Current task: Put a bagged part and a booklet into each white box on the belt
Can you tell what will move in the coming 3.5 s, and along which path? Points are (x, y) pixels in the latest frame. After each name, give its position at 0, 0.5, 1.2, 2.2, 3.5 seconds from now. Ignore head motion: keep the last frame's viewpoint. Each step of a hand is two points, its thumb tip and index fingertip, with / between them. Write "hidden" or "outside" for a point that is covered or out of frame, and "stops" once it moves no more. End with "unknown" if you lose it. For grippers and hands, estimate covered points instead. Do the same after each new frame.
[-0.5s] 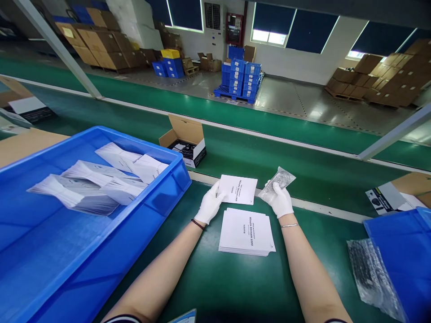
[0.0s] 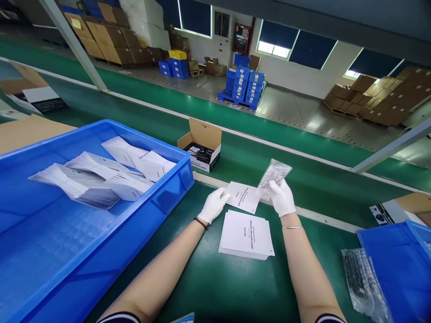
white booklet: (242, 196) (239, 198) (240, 194) (246, 168) (246, 168)
part in clear plastic bag: (274, 178) (201, 143) (217, 159) hidden hidden
white booklet: (246, 234) (246, 234) (246, 234) (246, 234) (233, 191)
part in clear plastic bag: (362, 281) (362, 281) (362, 281) (362, 281) (355, 254)
left hand: (228, 195)/(230, 193) (229, 196)/(232, 194) (226, 194)/(228, 182) (226, 188)/(229, 181) (230, 194)/(229, 189)
right hand: (270, 180)/(271, 174) (207, 145)/(205, 142) (221, 161)/(216, 158) (249, 208)/(261, 195) (351, 253)/(358, 258)

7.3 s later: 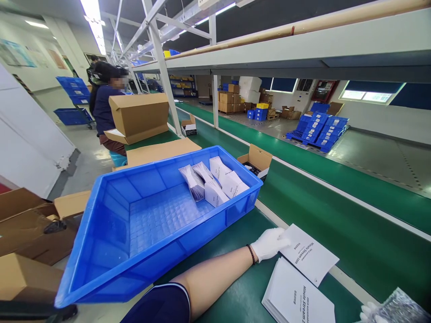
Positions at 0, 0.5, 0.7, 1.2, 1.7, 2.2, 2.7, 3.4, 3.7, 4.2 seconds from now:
white booklet: (307, 254) (304, 254) (302, 252) (300, 245) (292, 239) (296, 230) (298, 199) (332, 225) stops
part in clear plastic bag: hidden hidden hidden (303, 217) (273, 187) (281, 193) hidden hidden hidden hidden
white booklet: (298, 297) (298, 297) (298, 297) (298, 297) (298, 297) (298, 297) (298, 297) (326, 302) (324, 281) (302, 234)
left hand: (289, 244)/(284, 244) (292, 246)/(289, 242) (291, 246)/(289, 240) (291, 240)/(292, 241) (291, 240)/(291, 242) (286, 227)/(287, 220) (276, 217)/(282, 217) (292, 236)/(295, 232) (301, 263)/(303, 248) (285, 231)/(292, 224)

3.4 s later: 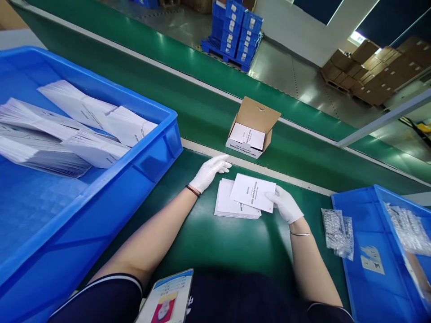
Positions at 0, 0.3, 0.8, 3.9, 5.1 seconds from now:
white booklet: (253, 192) (256, 183) (242, 158) (238, 159) (241, 157)
part in clear plastic bag: (333, 228) (333, 228) (337, 227) hidden (284, 189)
left hand: (226, 161)/(229, 157) (236, 178)/(237, 166) (220, 160)/(224, 151) (224, 163)/(228, 157) (226, 163)/(228, 158)
right hand: (265, 193)/(266, 183) (261, 186)/(260, 184) (334, 225)/(345, 226) unknown

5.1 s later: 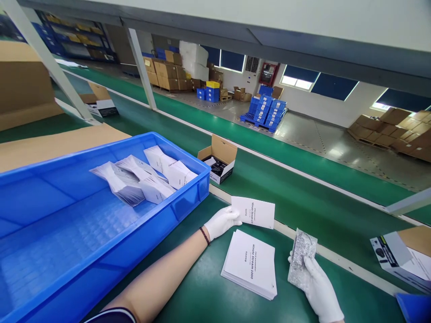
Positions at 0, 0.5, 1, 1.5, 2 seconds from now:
white booklet: (253, 212) (253, 216) (249, 219) (252, 218) (256, 184)
part in clear plastic bag: (302, 257) (279, 201) (229, 174) (237, 178) hidden
left hand: (242, 213)/(246, 208) (239, 211)/(240, 198) (238, 213)/(243, 201) (239, 213)/(243, 200) (230, 199)/(233, 194)
right hand: (304, 254)/(298, 247) (279, 202)/(279, 194) (232, 170)/(233, 169) (244, 185)/(243, 182) (253, 192)/(247, 184)

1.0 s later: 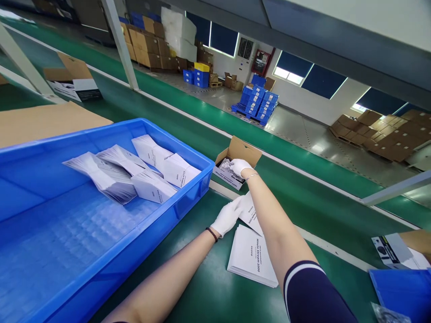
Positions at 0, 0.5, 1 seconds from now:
white booklet: (251, 214) (254, 213) (259, 180)
part in clear plastic bag: (229, 169) (237, 173) hidden
left hand: (241, 209)/(244, 196) (241, 208)/(244, 196) (233, 195)/(234, 189)
right hand: (232, 165)/(233, 163) (244, 180)/(243, 177) (256, 188)/(249, 180)

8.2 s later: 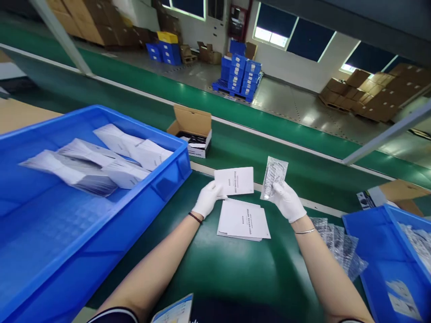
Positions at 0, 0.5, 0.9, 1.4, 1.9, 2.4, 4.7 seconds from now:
white booklet: (236, 182) (233, 181) (228, 185) (219, 175) (231, 153) (243, 157) hidden
part in clear plastic bag: (274, 179) (204, 133) (203, 145) (217, 150) hidden hidden hidden
white booklet: (243, 220) (243, 220) (243, 220) (243, 220) (243, 220) (252, 225) (231, 182)
right hand: (272, 183)/(268, 175) (215, 133)/(210, 130) (213, 146)/(209, 143) (216, 178)/(213, 168) (228, 158)/(228, 152) (263, 220)/(273, 207) unknown

